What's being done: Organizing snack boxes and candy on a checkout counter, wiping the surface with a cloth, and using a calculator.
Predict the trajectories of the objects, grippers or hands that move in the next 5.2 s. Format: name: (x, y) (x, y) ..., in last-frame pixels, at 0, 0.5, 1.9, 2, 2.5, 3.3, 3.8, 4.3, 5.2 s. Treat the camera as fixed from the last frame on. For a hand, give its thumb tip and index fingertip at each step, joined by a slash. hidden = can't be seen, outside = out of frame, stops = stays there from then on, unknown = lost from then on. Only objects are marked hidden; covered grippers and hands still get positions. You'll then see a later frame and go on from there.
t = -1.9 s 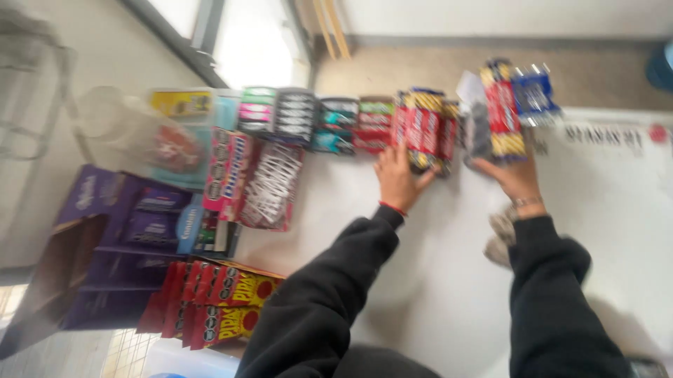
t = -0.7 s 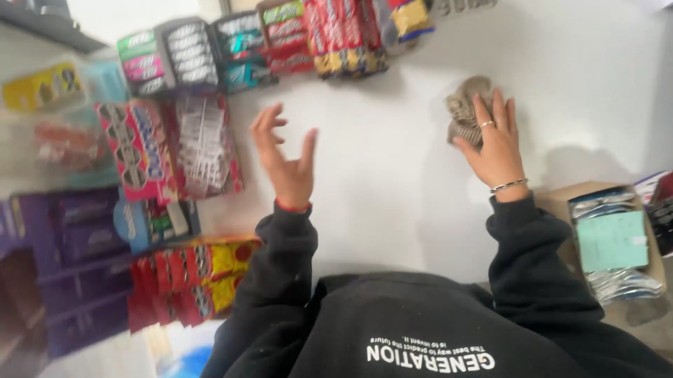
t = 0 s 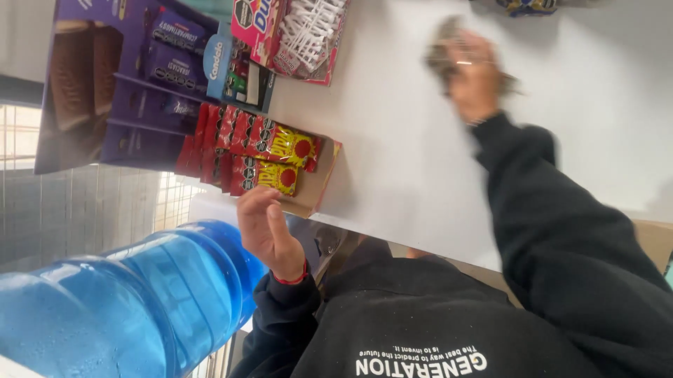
grey-beige cleaning cloth: (454, 59) (431, 103) (484, 259) (518, 268) (538, 341) (522, 293) (509, 289) stops
cardboard box of silver sachets: (656, 247) (656, 247) (656, 247) (656, 247) outside (421, 198) (418, 202) (410, 204) (410, 204)
green paper note: outside outside outside outside outside (413, 193) (412, 199) (287, 240) (299, 191)
left hand: (270, 204)/(276, 195) (323, 205)/(311, 200) (393, 187)/(389, 177) (436, 191)/(436, 180) outside/(659, 218) (361, 183)/(353, 197) (396, 196)/(375, 194) (277, 246)/(261, 241) (338, 211)/(317, 182)
right hand: (454, 83)/(444, 56) (432, 125)/(412, 104) (483, 266)/(460, 249) (519, 282)/(499, 259) (547, 354)/(549, 330) (545, 298)/(521, 277) (535, 296)/(513, 271) (530, 291)/(508, 268) (533, 286)/(514, 264)

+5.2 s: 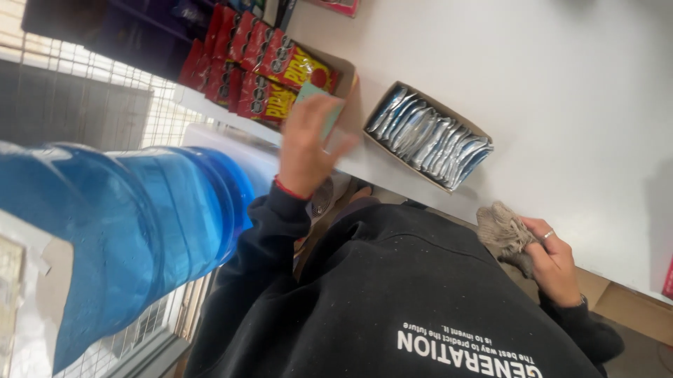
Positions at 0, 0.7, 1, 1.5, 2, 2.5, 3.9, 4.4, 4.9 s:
grey-beige cleaning cloth: (506, 235) (464, 155) (481, 192) (425, 101) (561, 153) (650, 107) (470, 228) (596, 332) (658, 330)
cardboard box of silver sachets: (429, 136) (412, 132) (413, 144) (426, 139) (415, 124) (404, 121) (405, 144) stops
left hand: (352, 137)/(337, 99) (386, 159)/(401, 86) (384, 164)/(408, 98) (397, 163)/(405, 85) (391, 152)/(392, 84) (372, 150)/(381, 87) (513, 192)/(541, 168) outside outside
right hand: (529, 240)/(513, 219) (462, 168)/(472, 141) (500, 196)/(486, 177) (436, 100)/(415, 90) (548, 181)/(550, 155) (632, 118)/(646, 91) (499, 249)/(488, 228) (629, 352)/(628, 329) outside

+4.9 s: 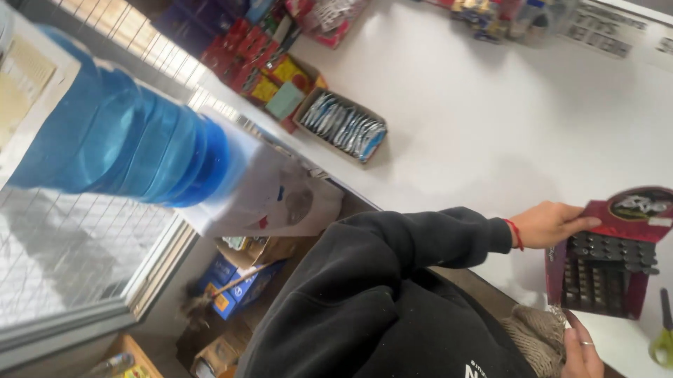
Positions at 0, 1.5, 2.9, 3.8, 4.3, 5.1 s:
grey-beige cleaning cloth: (536, 338) (396, 133) stops
cardboard box of silver sachets: (342, 125) (408, 101) (413, 108) (412, 106) (436, 108) (379, 122)
red Tokyo lighter display box: (608, 257) (349, 139) (347, 133) (347, 133) (351, 105) (326, 28)
blue Candela lighter box: (271, 16) (271, 16) outside outside outside outside
left hand: (596, 221)/(571, 230) (315, 132)/(324, 130) outside unknown
right hand: (571, 329)/(558, 312) (406, 134)/(448, 96) (411, 140)/(455, 95) (413, 141)/(454, 96) (434, 139)/(477, 104) (386, 151)/(415, 112)

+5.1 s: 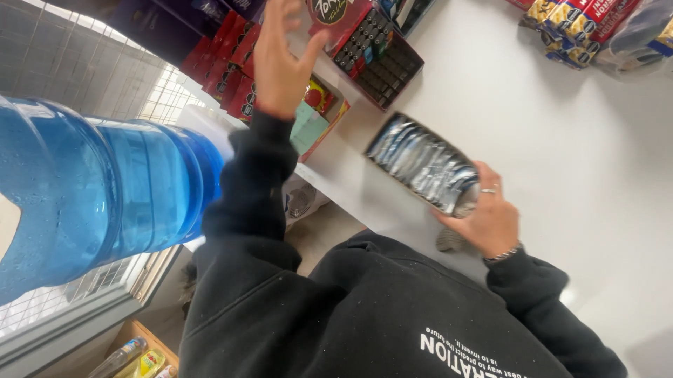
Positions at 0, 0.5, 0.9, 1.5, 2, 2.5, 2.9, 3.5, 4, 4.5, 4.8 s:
grey-beige cleaning cloth: (450, 239) (450, 239) (506, 219) (492, 67) outside (489, 266) (474, 235) (365, 220) (579, 224) (457, 275) (497, 263)
cardboard box of silver sachets: (424, 165) (374, 138) (377, 136) (377, 137) (368, 141) (378, 140) (381, 139) (373, 140) stops
left hand: (324, 38)/(298, 7) (300, 164)/(263, 148) (312, 184)/(293, 170) (404, 189)/(383, 154) (390, 191)/(367, 158) (403, 189)/(380, 156) (407, 196)/(382, 167) (304, 192)/(284, 176) (285, 198)/(273, 183) (301, 177)/(293, 161) (302, 108)/(293, 94)
right hand: (434, 210)/(474, 164) (378, 191)/(424, 135) (521, 202)/(528, 191) (452, 74)/(450, 48) outside (475, 289)/(465, 262) (478, 257)/(473, 233) (372, 230)/(354, 217) (573, 241)/(592, 214) (461, 284)/(453, 261) (518, 262)/(506, 245)

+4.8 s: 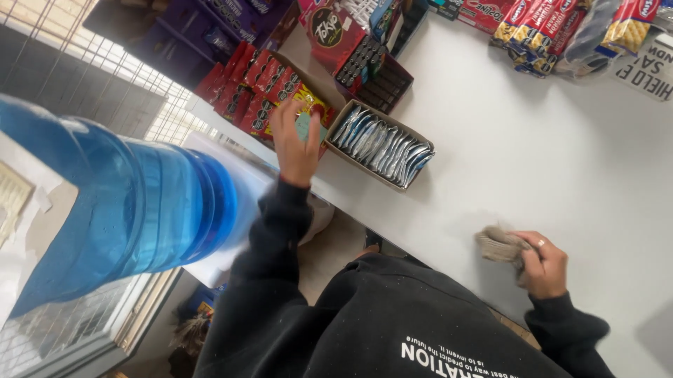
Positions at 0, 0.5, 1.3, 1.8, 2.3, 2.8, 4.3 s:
grey-beige cleaning cloth: (505, 249) (403, 140) stops
cardboard box of silver sachets: (380, 144) (384, 149) (415, 116) (381, 87) (381, 85) (376, 73) (394, 84)
red Tokyo lighter display box: (360, 60) (363, 60) (286, 43) (281, 130) (344, 113) (300, 136) (418, 34)
left hand: (316, 117)/(306, 106) (350, 59)/(334, 73) (242, 34)/(245, 57) (256, 139)/(257, 141) (312, 117)/(310, 126) (275, 135)/(275, 135) (388, 34)/(376, 12)
right hand: (523, 249)/(509, 235) (397, 198)/(437, 135) (426, 162)/(462, 120) (394, 133)/(429, 82) (391, 129)/(422, 83) (389, 122)/(422, 76) (450, 105)/(466, 70)

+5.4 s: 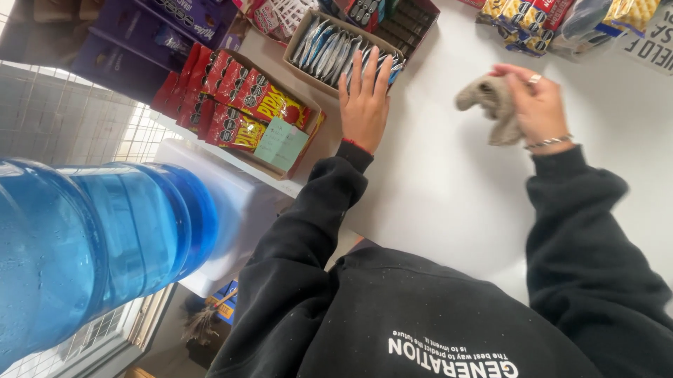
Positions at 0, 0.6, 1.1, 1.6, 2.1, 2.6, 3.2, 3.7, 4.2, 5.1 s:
grey-beige cleaning cloth: (494, 105) (379, 234) (334, 216) outside (512, 298) (495, 251) outside outside outside outside
cardboard box of silver sachets: (342, 56) (336, 71) stops
green-handled scissors: hidden outside outside outside outside (643, 322) hidden hidden hidden hidden
left hand: (383, 92)/(388, 60) (306, 169)/(294, 148) (300, 200)/(296, 186) (343, 199)/(341, 186) (480, 218)/(497, 213) outside outside (551, 359)/(596, 370) (499, 312)/(523, 308) outside
right hand: (506, 76)/(494, 72) (378, 229)/(360, 217) (328, 221)/(317, 218) outside (507, 318)/(501, 287) (506, 263)/(507, 248) (641, 259)/(667, 251) (655, 327)/outside outside outside

